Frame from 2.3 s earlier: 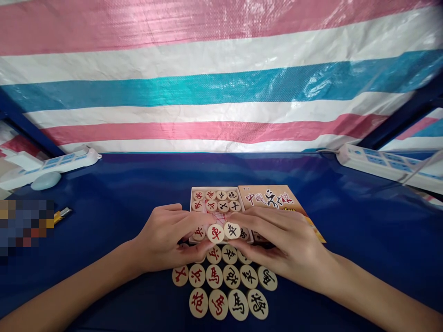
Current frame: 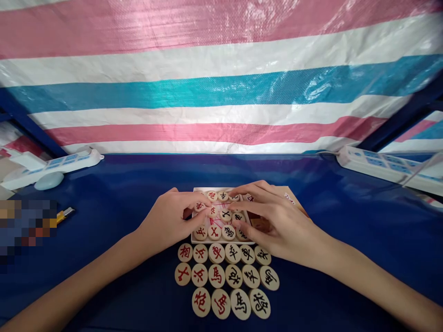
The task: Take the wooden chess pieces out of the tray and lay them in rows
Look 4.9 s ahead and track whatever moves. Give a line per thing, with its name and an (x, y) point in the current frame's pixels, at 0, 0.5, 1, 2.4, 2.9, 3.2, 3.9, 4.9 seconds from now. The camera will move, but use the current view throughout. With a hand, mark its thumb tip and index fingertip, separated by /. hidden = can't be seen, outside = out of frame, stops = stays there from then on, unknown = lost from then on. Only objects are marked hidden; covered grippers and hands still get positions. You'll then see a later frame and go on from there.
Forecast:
wooden chess piece with red soldier character: (213, 212) (214, 213) (214, 208) (219, 226) (218, 224) (218, 222) (216, 227) (221, 235)
wooden chess piece with black advisor character: (226, 214) (226, 214) (233, 211) (236, 221) (234, 224) (238, 222) (234, 230) (242, 240)
left hand: (206, 209)/(210, 209) (216, 218)/(213, 210) (211, 214)/(212, 203) (223, 239)/(219, 220) (222, 237)/(217, 218) (218, 231)/(221, 216) (218, 238)/(216, 218) (224, 246)/(221, 228)
right hand: (239, 222)/(227, 211) (232, 220)/(224, 211) (238, 221)/(232, 207) (243, 235)/(234, 213) (248, 235)/(231, 216) (245, 236)/(234, 213) (243, 244)/(231, 221) (245, 256)/(240, 232)

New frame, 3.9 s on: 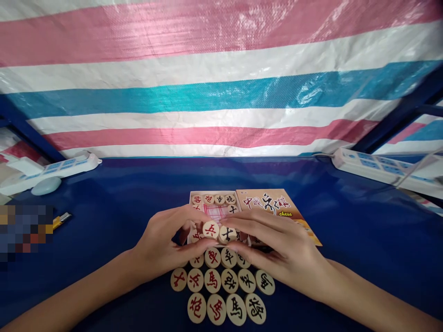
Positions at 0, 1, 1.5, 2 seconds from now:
wooden chess piece with black advisor character: (228, 233) (234, 241) (232, 233) (233, 239)
left hand: (213, 241)/(211, 222) (218, 250)/(215, 232) (215, 248)/(213, 230) (217, 252)/(214, 232)
right hand: (237, 247)/(226, 224) (239, 260)/(234, 236) (239, 247)/(232, 225) (238, 253)/(233, 234)

